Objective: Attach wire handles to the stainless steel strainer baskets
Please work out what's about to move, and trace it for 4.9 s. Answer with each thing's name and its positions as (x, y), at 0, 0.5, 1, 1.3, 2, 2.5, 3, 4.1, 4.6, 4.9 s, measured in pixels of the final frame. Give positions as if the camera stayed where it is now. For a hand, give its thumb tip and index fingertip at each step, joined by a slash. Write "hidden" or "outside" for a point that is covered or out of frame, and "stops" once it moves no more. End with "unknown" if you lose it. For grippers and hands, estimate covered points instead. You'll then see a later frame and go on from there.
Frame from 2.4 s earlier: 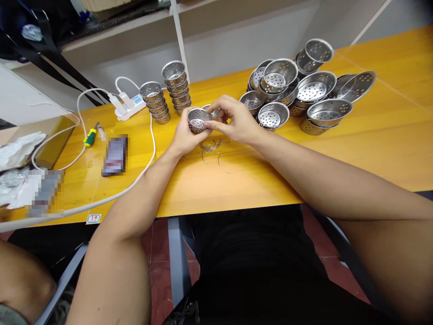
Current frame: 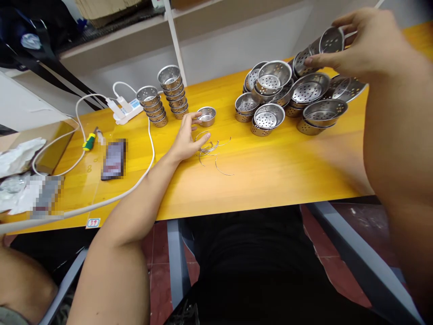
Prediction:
perforated steel strainer basket: (331, 42) (320, 47) (317, 50) (316, 52) (304, 59) stops
perforated steel strainer basket: (206, 116) (206, 116) (206, 116) (206, 116) (206, 116) (205, 116) (196, 121) (190, 118) stops
curved wire handle: hidden hidden hidden hidden hidden hidden hidden (204, 146) (205, 138) (208, 131)
left hand: (208, 137)/(201, 116) (208, 138)/(201, 117) (208, 138)/(202, 118) (208, 138)/(203, 118) (208, 138)/(202, 119) (199, 135)/(195, 116) (204, 134)/(192, 110) (199, 128)/(184, 107) stops

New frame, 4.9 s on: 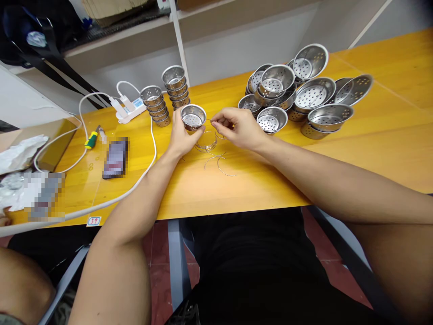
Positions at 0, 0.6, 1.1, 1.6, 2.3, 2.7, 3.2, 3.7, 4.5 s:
perforated steel strainer basket: (193, 118) (203, 122) (203, 125) (201, 121) (202, 121) (201, 124) (203, 125) (204, 124) (206, 128)
curved wire handle: (212, 131) (214, 115) (212, 109) (209, 109) (210, 111) (208, 113) (210, 113) (212, 113) (214, 119)
left hand: (204, 127)/(188, 106) (213, 136)/(201, 110) (215, 142)/(199, 111) (213, 138)/(198, 108) (212, 138)/(199, 109) (213, 137)/(198, 111) (214, 136)/(202, 113) (214, 137)/(201, 110) (218, 148)/(205, 115)
right hand: (210, 125)/(211, 127) (208, 118)/(210, 121) (211, 114)/(209, 114) (209, 117)/(208, 114) (209, 118)/(209, 119) (208, 119)/(209, 120) (210, 120)/(210, 120) (209, 120)/(212, 119) (206, 121)/(208, 121)

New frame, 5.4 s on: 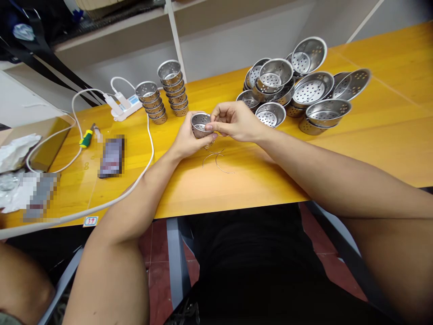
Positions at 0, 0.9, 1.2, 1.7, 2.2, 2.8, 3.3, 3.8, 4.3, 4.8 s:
perforated steel strainer basket: (201, 125) (199, 122) (202, 125) (219, 114) (225, 102) stops
short stack of steel strainer baskets: (154, 107) (154, 107) (154, 107) (154, 107) (154, 107) (154, 107) (151, 104) (156, 112) stops
perforated steel strainer basket: (146, 90) (146, 90) (146, 90) (146, 90) (146, 90) (146, 90) (146, 91) (148, 96) stops
left hand: (215, 137)/(204, 117) (210, 140)/(198, 112) (212, 141)/(199, 110) (209, 135)/(198, 111) (203, 134)/(199, 116) (173, 111)/(153, 93) (162, 112)/(133, 94) (166, 108)/(144, 99) stops
right hand: (207, 132)/(213, 126) (201, 142)/(197, 130) (201, 140)/(198, 120) (213, 123)/(215, 115) (206, 131)/(201, 129) (208, 133)/(207, 129) (209, 135)/(207, 131) (209, 136)/(206, 132) stops

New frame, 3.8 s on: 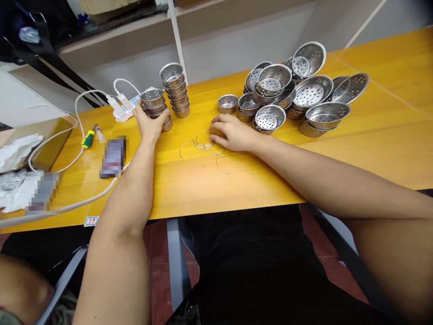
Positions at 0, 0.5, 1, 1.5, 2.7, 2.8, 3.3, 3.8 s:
perforated steel strainer basket: (152, 97) (150, 99) (151, 101) (162, 97) (187, 113) (185, 112) (180, 112) (190, 113)
perforated steel strainer basket: hidden hidden hidden hidden (202, 118) (198, 121) (194, 123) hidden
left hand: (168, 110)/(147, 101) (170, 109)/(150, 103) (171, 110)/(148, 103) (180, 108)/(162, 94) (203, 125)/(182, 104) (202, 123)/(181, 103) (197, 121)/(175, 102) (205, 128)/(184, 101)
right hand: (210, 138)/(208, 134) (209, 139)/(207, 135) (209, 140)/(206, 136) (209, 130)/(203, 115) (204, 139)/(195, 123) (204, 141)/(194, 121) (210, 138)/(202, 133) (211, 144)/(212, 149)

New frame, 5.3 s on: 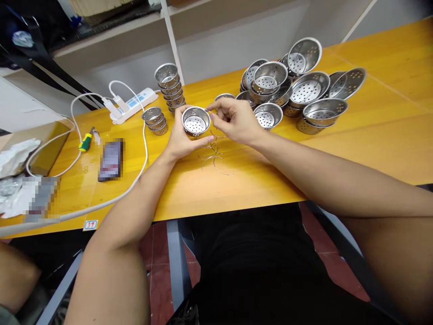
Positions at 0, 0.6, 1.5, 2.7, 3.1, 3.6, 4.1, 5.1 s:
curved wire handle: (205, 110) (204, 107) (206, 110) (207, 120) (205, 121) (204, 122) (200, 118) hidden
left hand: (209, 143)/(191, 106) (209, 136)/(194, 110) (213, 140)/(197, 108) (213, 142)/(204, 117) (211, 139)/(203, 115) (211, 139)/(202, 116) (205, 134)/(193, 108) (206, 134)/(190, 102)
right hand: (201, 116)/(205, 115) (205, 111)/(204, 108) (204, 116)/(203, 116) (205, 136)/(210, 125) (201, 136)/(211, 125) (200, 135)/(207, 127) (206, 132)/(199, 124) (201, 127)/(198, 127)

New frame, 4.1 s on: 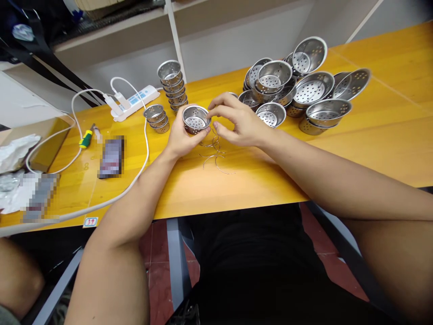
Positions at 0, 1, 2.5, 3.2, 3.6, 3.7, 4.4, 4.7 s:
perforated steel strainer basket: (196, 119) (199, 111) (229, 92) stops
perforated steel strainer basket: (185, 117) (185, 117) (190, 123) (191, 117) (193, 117) (193, 118) (199, 126) (205, 131)
curved wire handle: hidden hidden (206, 137) (209, 135) (213, 133) (213, 131) (216, 107) (216, 105)
left hand: (207, 132)/(196, 106) (208, 133)/(192, 100) (196, 131)/(182, 110) (199, 129)/(185, 104) (203, 130)/(188, 106) (203, 131)/(189, 105) (214, 143)/(203, 110) (218, 149)/(211, 117)
right hand: (208, 131)/(202, 122) (204, 125)/(201, 125) (222, 158)/(208, 149) (217, 141)/(217, 143) (215, 134)/(220, 133) (213, 130)/(220, 128) (229, 95)/(228, 97) (225, 97)/(227, 102)

